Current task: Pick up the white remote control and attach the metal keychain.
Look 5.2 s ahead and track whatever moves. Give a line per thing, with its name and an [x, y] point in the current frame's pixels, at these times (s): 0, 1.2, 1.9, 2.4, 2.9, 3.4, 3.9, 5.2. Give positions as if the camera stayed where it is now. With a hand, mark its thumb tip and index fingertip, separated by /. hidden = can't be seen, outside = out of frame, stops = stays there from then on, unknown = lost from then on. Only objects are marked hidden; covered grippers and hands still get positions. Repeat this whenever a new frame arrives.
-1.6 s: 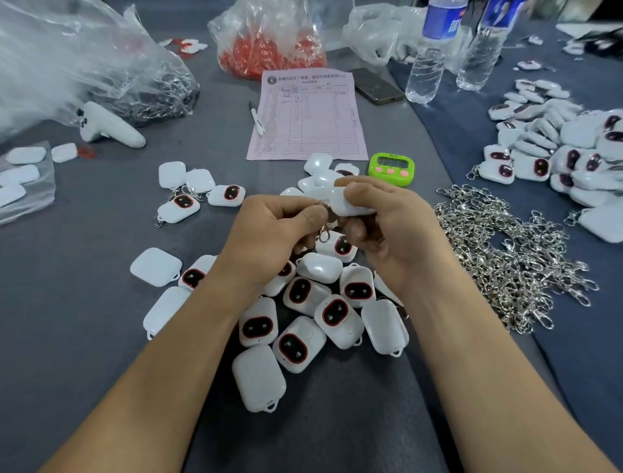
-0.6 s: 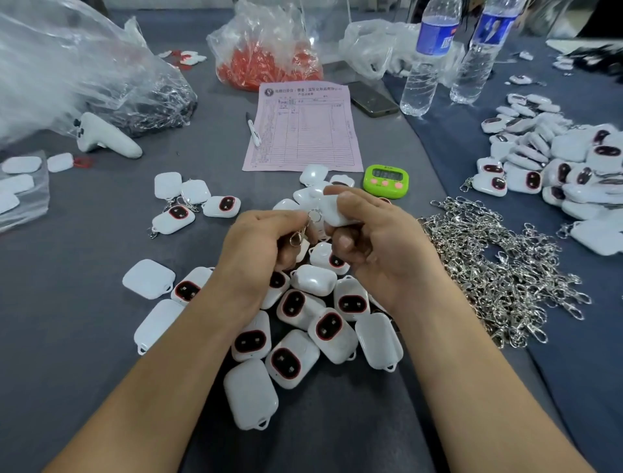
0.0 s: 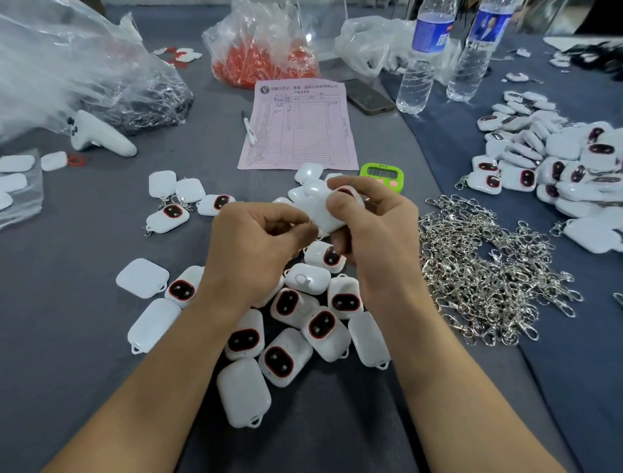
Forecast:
white remote control: [339, 208] [325, 209] [212, 188] stops
metal keychain: hidden [298, 244] hidden hidden [192, 208] stops
left hand: [313, 225]/[317, 225] [302, 218]/[309, 233] [204, 219]/[208, 200] [269, 228]/[286, 210] [138, 232]/[148, 233] [257, 225]/[272, 226] [333, 243]/[335, 216] [321, 248]/[330, 227]
right hand: [333, 202]/[329, 189] [326, 201]/[324, 192] [339, 233]/[332, 218] [377, 224]/[357, 199] [406, 241]/[408, 236] [370, 238]/[381, 238] [337, 213]/[338, 229] [372, 284]/[391, 268]

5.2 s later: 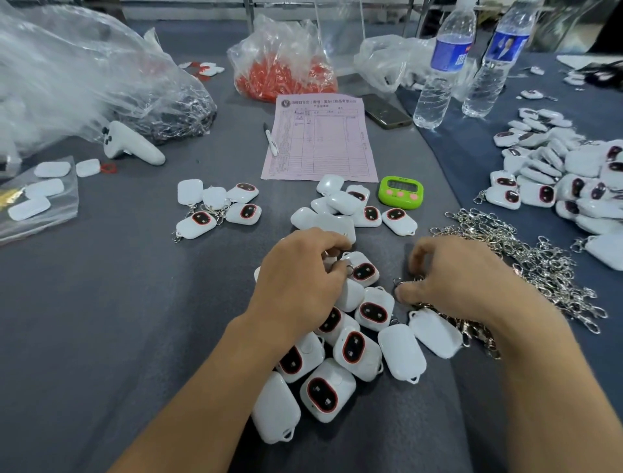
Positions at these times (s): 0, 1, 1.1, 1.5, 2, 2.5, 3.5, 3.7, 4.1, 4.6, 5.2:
white remote control: hidden hidden hidden hidden hidden hidden hidden hidden hidden [381, 239] [352, 238]
metal keychain: hidden [341, 241] [340, 242] [321, 224] [342, 233] [337, 252] [339, 250] [338, 254] [332, 258] [333, 262] [334, 266]
left hand: [344, 258]/[354, 238] [346, 237]/[352, 230] [343, 237]/[349, 231] [321, 229]/[327, 220] [334, 235]/[338, 224] [332, 242]/[338, 237] [333, 241]/[343, 238] [332, 246]/[339, 239] [327, 260]/[336, 251] [301, 251]/[301, 250] [329, 266]/[343, 239]
right hand: [394, 295]/[413, 279] [350, 224]/[351, 236] [351, 227]/[353, 236] [355, 238]/[351, 226] [354, 223]/[350, 222] [339, 243]/[339, 243] [345, 241]/[339, 243] [342, 243]/[333, 247] [336, 252]/[326, 252] [372, 247]/[361, 211] [349, 239]/[351, 232]

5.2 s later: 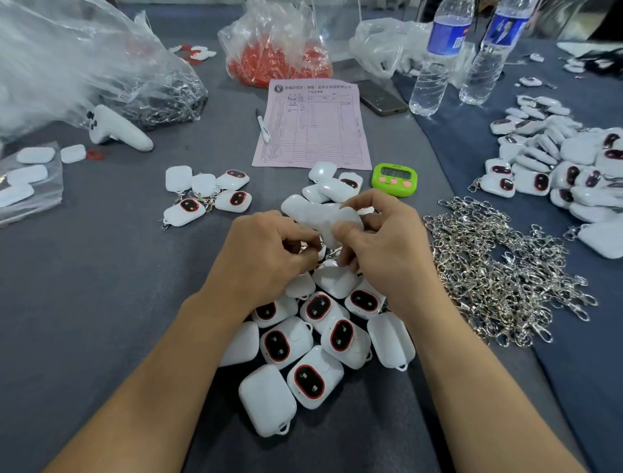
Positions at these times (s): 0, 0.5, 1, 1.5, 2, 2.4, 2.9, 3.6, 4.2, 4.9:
white remote control: [343, 225] [336, 239] [357, 222] [352, 225] [371, 223] [347, 232] [348, 247] [356, 232] [353, 234] [340, 242]
left hand: [319, 253]/[333, 226] [318, 249]/[324, 237] [318, 265]/[327, 252] [326, 268]/[328, 262] [328, 241]/[331, 247] [323, 219]/[334, 223] [328, 232]/[332, 220] [324, 239]/[328, 231] [319, 248]/[326, 245] [328, 259]/[329, 255]
right hand: [340, 226]/[342, 218] [330, 230]/[333, 230] [355, 220]/[357, 210] [351, 222]/[353, 211] [350, 230]/[346, 220] [327, 237]/[327, 237] [332, 224]/[325, 226] [332, 232]/[331, 234] [327, 237]/[325, 238] [340, 233]/[333, 229]

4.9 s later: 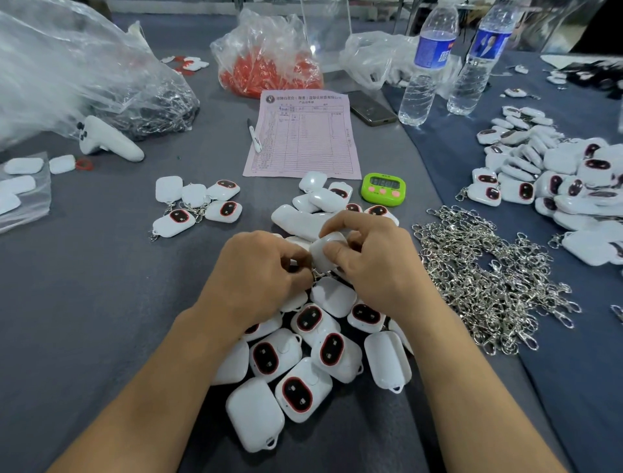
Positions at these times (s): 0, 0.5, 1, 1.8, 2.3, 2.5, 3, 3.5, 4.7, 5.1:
white remote control: [329, 252] [332, 247] [329, 255] [336, 240] [338, 235] [328, 246] [339, 226] [334, 229] [317, 229] [334, 220]
metal keychain: [315, 273] hidden hidden [315, 251] [312, 252] [302, 255] [317, 248] [308, 232] hidden [317, 235]
left hand: [318, 269]/[319, 265] [311, 273]/[319, 271] [313, 274]/[318, 271] [307, 239]/[311, 227] [315, 228]/[315, 229] [303, 247]/[307, 248] [314, 220]/[317, 238] [308, 230]/[320, 226] [300, 248]/[294, 265] [310, 225]/[319, 241]
right hand: [329, 243]/[322, 239] [339, 231]/[327, 233] [331, 246]/[320, 245] [340, 230]/[331, 232] [343, 224]/[332, 226] [334, 234]/[327, 238] [342, 216]/[329, 216] [343, 217]/[330, 220] [317, 224]/[310, 219] [343, 211]/[329, 207]

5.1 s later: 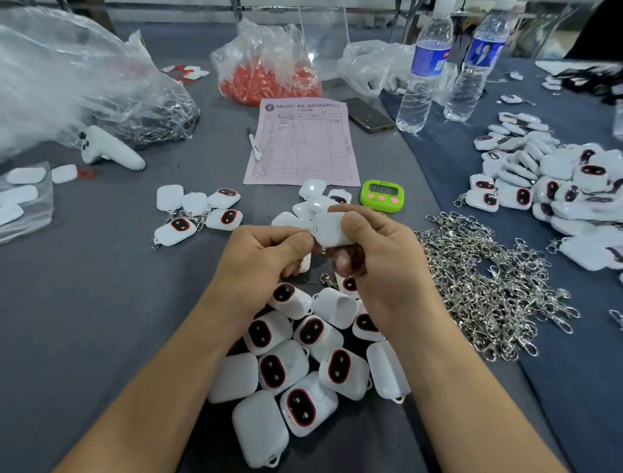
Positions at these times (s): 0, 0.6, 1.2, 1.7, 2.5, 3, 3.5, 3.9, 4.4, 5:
white remote control: [334, 229] [340, 232] [247, 211] [213, 210] stops
metal keychain: [316, 244] [271, 233] [230, 223] [192, 220] [193, 243] stops
left hand: [310, 233]/[319, 249] [317, 238]/[320, 259] [222, 202]/[239, 202] [202, 222]/[202, 206] [301, 251]/[302, 243] [340, 273]/[339, 265] [322, 283]/[349, 276] [328, 262]/[324, 267] [321, 254]/[323, 240] [316, 249]/[313, 235]
right hand: [342, 219]/[329, 216] [349, 218]/[336, 218] [321, 242]/[309, 232] [305, 281]/[276, 245] [399, 243]/[375, 234] [343, 272]/[333, 273] [339, 258]/[334, 264] [334, 249]/[331, 260] [332, 233]/[331, 251] [322, 250]/[317, 252]

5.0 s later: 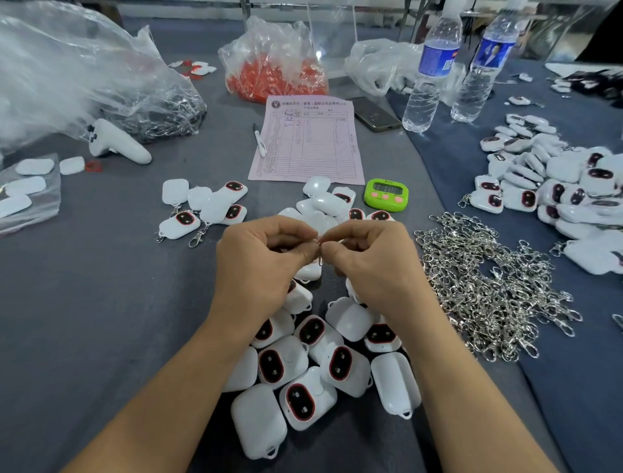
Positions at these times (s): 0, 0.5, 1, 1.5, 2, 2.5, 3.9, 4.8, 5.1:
white remote control: hidden hidden hidden hidden hidden [363, 244] [340, 269] [345, 244] [345, 242]
metal keychain: [320, 252] [319, 251] [321, 249] [317, 261] [316, 264] hidden hidden [331, 261] [316, 252]
left hand: [318, 246]/[316, 231] [312, 241]/[318, 226] [315, 245]/[320, 238] [313, 260]/[318, 252] [311, 264]/[318, 255] [324, 284]/[325, 277] [330, 284]/[330, 274] [332, 246]/[329, 248] [334, 251]/[329, 248]
right hand: [324, 247]/[319, 249] [321, 249]/[321, 246] [327, 245]/[325, 247] [324, 253]/[317, 251] [321, 253]/[313, 252] [352, 248]/[347, 225] [353, 270]/[340, 256] [350, 245]/[340, 235] [349, 242]/[340, 232]

